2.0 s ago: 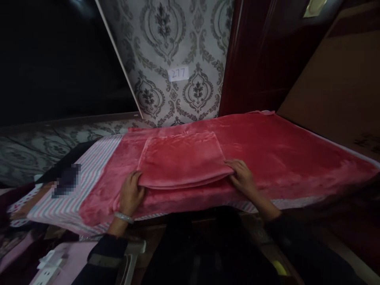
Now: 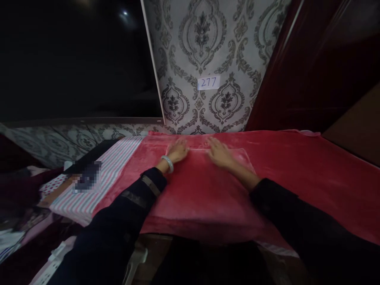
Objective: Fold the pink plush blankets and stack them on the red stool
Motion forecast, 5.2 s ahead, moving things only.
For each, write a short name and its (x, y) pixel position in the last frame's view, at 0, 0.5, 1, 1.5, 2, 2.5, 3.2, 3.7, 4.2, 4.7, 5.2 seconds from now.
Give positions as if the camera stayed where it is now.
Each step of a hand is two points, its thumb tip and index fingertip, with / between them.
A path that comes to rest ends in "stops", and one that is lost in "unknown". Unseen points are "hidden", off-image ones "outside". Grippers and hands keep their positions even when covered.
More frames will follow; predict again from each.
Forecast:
left hand: (187, 149)/(186, 144) (188, 158)/(185, 152) (189, 157)/(186, 151) (191, 179)/(189, 164) (186, 187)/(183, 172) (181, 183)/(179, 169) (184, 195)/(178, 179) (182, 194)/(177, 179) (182, 189)/(179, 175) (201, 168)/(194, 156) (166, 184)/(165, 172)
right hand: (207, 151)/(208, 142) (197, 163)/(199, 154) (236, 165)/(238, 157) (203, 180)/(203, 167) (243, 198)/(246, 184) (225, 166)/(222, 154) (171, 167)/(168, 156) (169, 163)/(167, 154) (197, 155)/(194, 149) stops

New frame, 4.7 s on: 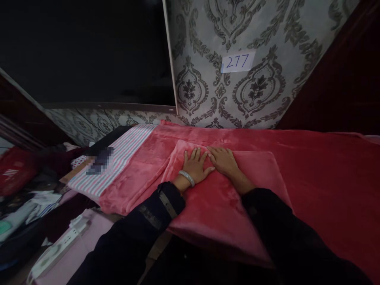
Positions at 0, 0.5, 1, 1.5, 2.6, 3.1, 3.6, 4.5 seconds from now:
folded pink plush blanket: (226, 186) (226, 186) (226, 186) (226, 186) (218, 188) (220, 188) (229, 167) (228, 185)
left hand: (213, 168)/(206, 153) (172, 181)/(172, 167) (204, 207)/(200, 182) (175, 182)/(179, 167) (181, 146)/(177, 147) (183, 144)/(182, 149) (177, 114)/(176, 118) (167, 192)/(174, 184)
right hand: (210, 155)/(207, 149) (209, 154)/(207, 146) (205, 179)/(202, 166) (216, 166)/(213, 154) (261, 155)/(260, 157) (262, 159)/(257, 154) (296, 122)/(289, 128) (340, 246)/(316, 218)

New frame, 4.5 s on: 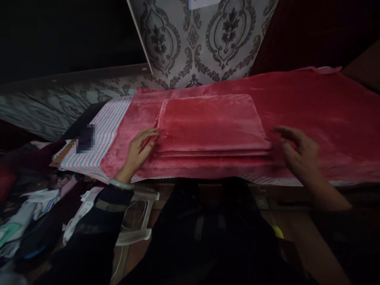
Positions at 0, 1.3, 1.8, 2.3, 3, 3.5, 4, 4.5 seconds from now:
left hand: (156, 140)/(162, 135) (184, 150)/(181, 136) (185, 152)/(182, 139) (182, 150)/(181, 137) (210, 124)/(219, 115) (203, 107)/(204, 100) (226, 114)/(235, 105) (230, 103)/(232, 98)
right hand: (278, 136)/(267, 125) (171, 131)/(163, 122) (166, 115)/(165, 109) (176, 127)/(168, 118) (192, 152)/(183, 141) (192, 151)/(183, 139) (219, 141)/(210, 130) (218, 147)/(209, 133)

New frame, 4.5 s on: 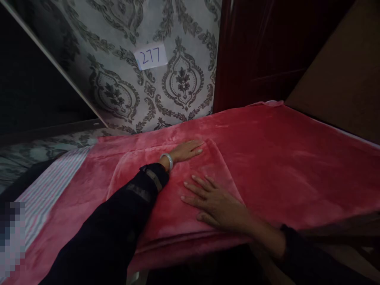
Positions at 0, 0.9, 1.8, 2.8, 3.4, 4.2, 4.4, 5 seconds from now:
left hand: (201, 150)/(203, 143) (153, 150)/(148, 141) (147, 166)/(144, 156) (147, 244)/(152, 214) (138, 228)/(136, 206) (138, 173)/(136, 161) (138, 172)/(136, 161) (138, 169)/(132, 157)
right hand: (195, 219)/(180, 200) (179, 153)/(177, 142) (221, 159)/(223, 148) (208, 219)/(202, 196) (185, 246)/(172, 221) (146, 172)/(144, 161) (166, 161)/(169, 150) (221, 164)/(221, 153)

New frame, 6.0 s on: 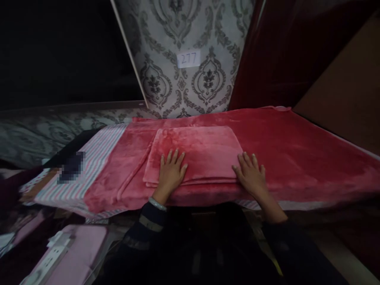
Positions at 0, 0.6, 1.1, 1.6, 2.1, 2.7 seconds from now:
left hand: (184, 165)/(184, 154) (165, 171)/(166, 161) (177, 137)/(173, 132) (177, 140)/(174, 133) (163, 180)/(163, 166) (157, 181)/(164, 166)
right hand: (233, 164)/(235, 154) (181, 174)/(175, 163) (181, 144)/(183, 135) (181, 150)/(179, 141) (230, 180)/(227, 163) (240, 178)/(236, 161)

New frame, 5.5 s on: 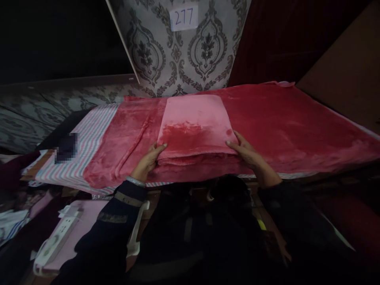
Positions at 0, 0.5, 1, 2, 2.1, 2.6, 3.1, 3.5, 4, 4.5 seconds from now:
right hand: (228, 139)/(229, 130) (236, 148)/(229, 139) (225, 160)/(222, 150) (229, 153)/(220, 143) (229, 152)/(220, 144) (210, 162)/(210, 153) (222, 158)/(220, 154) (221, 156)/(219, 148) (229, 156)/(222, 156) (207, 144)/(207, 127)

